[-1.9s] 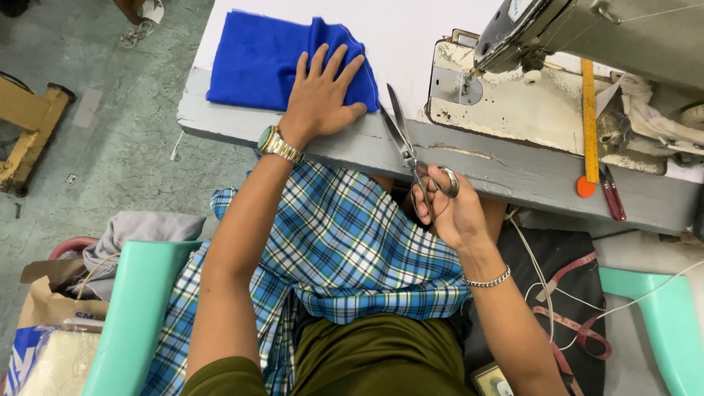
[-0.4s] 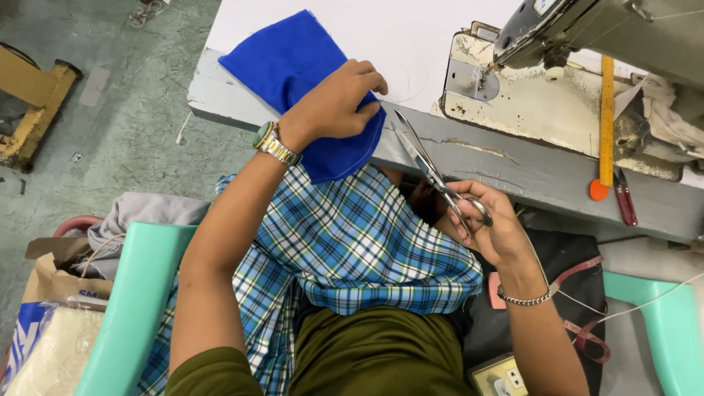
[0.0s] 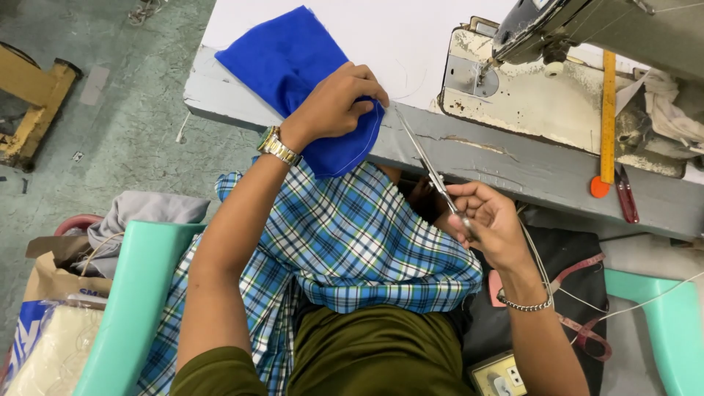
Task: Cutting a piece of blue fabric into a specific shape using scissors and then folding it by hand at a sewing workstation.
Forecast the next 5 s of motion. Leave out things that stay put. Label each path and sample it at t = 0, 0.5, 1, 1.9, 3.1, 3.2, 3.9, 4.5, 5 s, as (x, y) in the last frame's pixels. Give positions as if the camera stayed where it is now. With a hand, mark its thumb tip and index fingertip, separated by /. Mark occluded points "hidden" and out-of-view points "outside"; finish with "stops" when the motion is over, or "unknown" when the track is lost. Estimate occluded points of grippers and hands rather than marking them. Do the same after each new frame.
blue fabric piece: (299, 86) (299, 82) (298, 82) (298, 82) (298, 80) (298, 80) (302, 93) (291, 83) (333, 90)
large metal scissors: (437, 179) (426, 177) (421, 175) (422, 177) (421, 177) (421, 179) (435, 224) (420, 242) (427, 242)
left hand: (374, 105)/(385, 106) (373, 99)/(374, 110) (373, 99)/(373, 111) (376, 98)/(374, 110) (376, 95)/(372, 109) (370, 90)/(373, 101) (124, 115)/(113, 105) (359, 102)/(359, 111) unknown
right hand: (449, 217)/(447, 195) (433, 222)/(438, 185) (429, 221)/(432, 182) (427, 222)/(437, 185) (425, 221)/(430, 182) (424, 222)/(431, 184) (427, 271)/(429, 234) (415, 281)/(415, 249) (419, 279)/(428, 248)

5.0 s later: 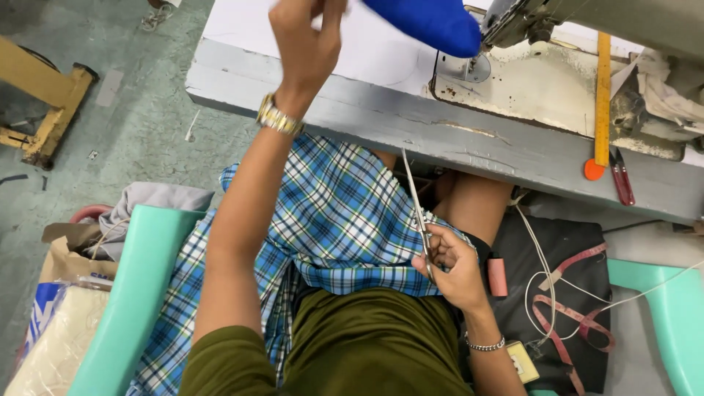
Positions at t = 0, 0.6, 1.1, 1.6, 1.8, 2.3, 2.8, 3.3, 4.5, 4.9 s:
blue fabric piece: (326, 73) (386, 79) (398, 78) (421, 40) (392, 72) (388, 87) stops
large metal scissors: (421, 222) (407, 212) (409, 215) (424, 214) (436, 219) (408, 209) (387, 151) (373, 141) (472, 222) (499, 200)
right hand: (413, 258)/(422, 228) (411, 253)/(407, 223) (411, 252)/(411, 223) (424, 254)/(426, 226) (439, 260)/(435, 229) (413, 249)/(413, 217) (395, 192)/(399, 153) (380, 181)/(383, 143) (450, 246)/(458, 244) (475, 235)/(486, 214)

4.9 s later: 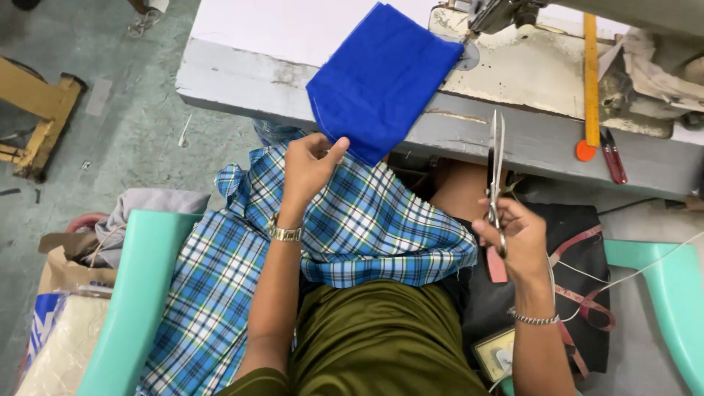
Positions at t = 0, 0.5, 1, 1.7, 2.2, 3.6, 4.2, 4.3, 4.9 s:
blue fabric piece: (381, 81) (307, 101) (286, 110) (276, 115) (273, 116) (252, 123) (172, 123) (206, 110) (167, 156)
large metal scissors: (494, 187) (548, 130) (529, 149) (405, 165) (396, 159) (396, 166) (545, 133) (569, 117) (568, 124)
left hand: (344, 141)/(335, 145) (226, 124)/(230, 145) (200, 139)/(207, 153) (183, 144)/(194, 151) (184, 142)/(194, 149) (148, 155)/(160, 157) (148, 103)/(157, 123) (242, 97)/(239, 114) (94, 155)/(104, 194)
right hand: (472, 223)/(482, 202) (526, 151)/(536, 143) (517, 167)/(507, 165) (426, 177)/(409, 191) (409, 168)/(399, 184) (410, 173)/(399, 196) (522, 154)/(553, 147) (541, 141)/(566, 152) (298, 144)/(284, 106)

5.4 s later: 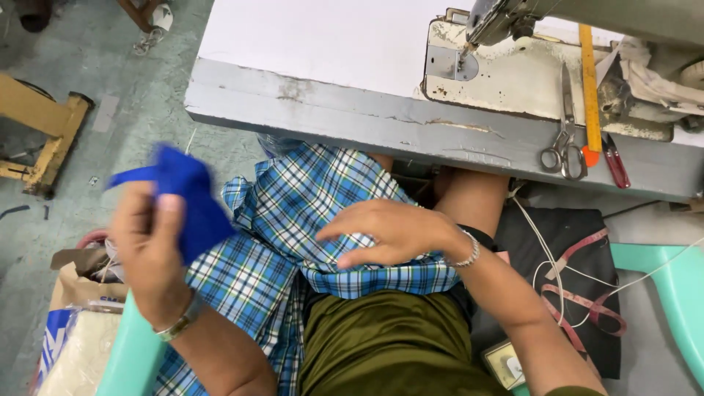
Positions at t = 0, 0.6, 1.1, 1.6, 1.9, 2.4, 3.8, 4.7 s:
blue fabric piece: (187, 200) (398, 255) (418, 263) (415, 272) (429, 269) (433, 270) (418, 268) (458, 297)
left hand: (172, 198)/(179, 203) (384, 199)/(387, 193) (427, 258)/(418, 243) (393, 216)/(400, 224) (413, 243)/(415, 221) (441, 256)/(429, 228) (431, 241)/(392, 240) (429, 336)/(431, 313)
right hand: (344, 260)/(318, 236) (438, 254)/(448, 266) (423, 252)/(431, 255) (434, 259)/(443, 240) (457, 243)/(457, 231) (455, 244)/(459, 231) (435, 278)/(432, 276) (460, 258)/(456, 221)

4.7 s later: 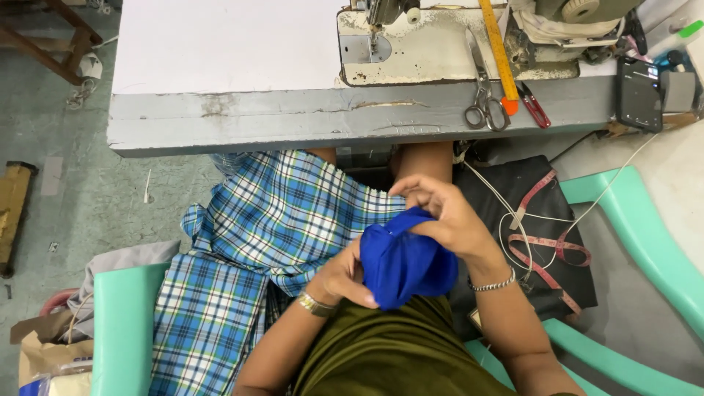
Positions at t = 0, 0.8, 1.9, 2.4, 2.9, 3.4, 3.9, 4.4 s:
blue fabric piece: (405, 260) (372, 186) (351, 190) (369, 219) (345, 224) (337, 222) (328, 218) (342, 220)
large metal scissors: (483, 88) (483, 88) (483, 88) (483, 88) (483, 88) (483, 88) (484, 69) (486, 74)
left hand: (383, 303)/(381, 281) (417, 260)/(411, 157) (408, 225)/(377, 161) (378, 204)/(378, 172) (356, 192)/(379, 172) (337, 199)/(363, 181) (302, 211)/(329, 194) (301, 223)/(327, 210)
right hand: (402, 224)/(391, 191) (403, 206)/(406, 192) (401, 243)/(381, 240) (378, 245)/(413, 199) (395, 241)/(404, 234) (386, 243)/(395, 229) (459, 102)/(465, 104) (375, 229)/(369, 212)

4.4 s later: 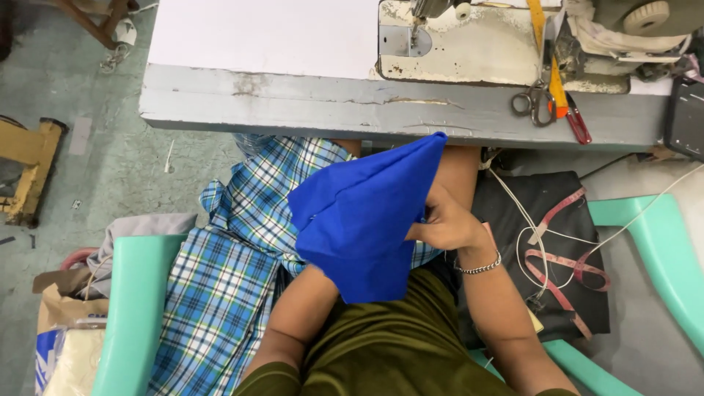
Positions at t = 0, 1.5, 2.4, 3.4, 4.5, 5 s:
blue fabric piece: (363, 218) (373, 243) (439, 205) (425, 226) (426, 250) (386, 221)
left hand: (319, 215)/(348, 205) (346, 197)/(383, 195) (385, 183)/(366, 206) (427, 212)/(426, 225) (430, 199)/(433, 188) (353, 213)/(356, 195)
right hand: (399, 233)/(394, 215) (428, 227)/(423, 199) (536, 180)/(546, 172) (457, 191)/(466, 195) (454, 186)/(460, 195) (420, 129)/(420, 125)

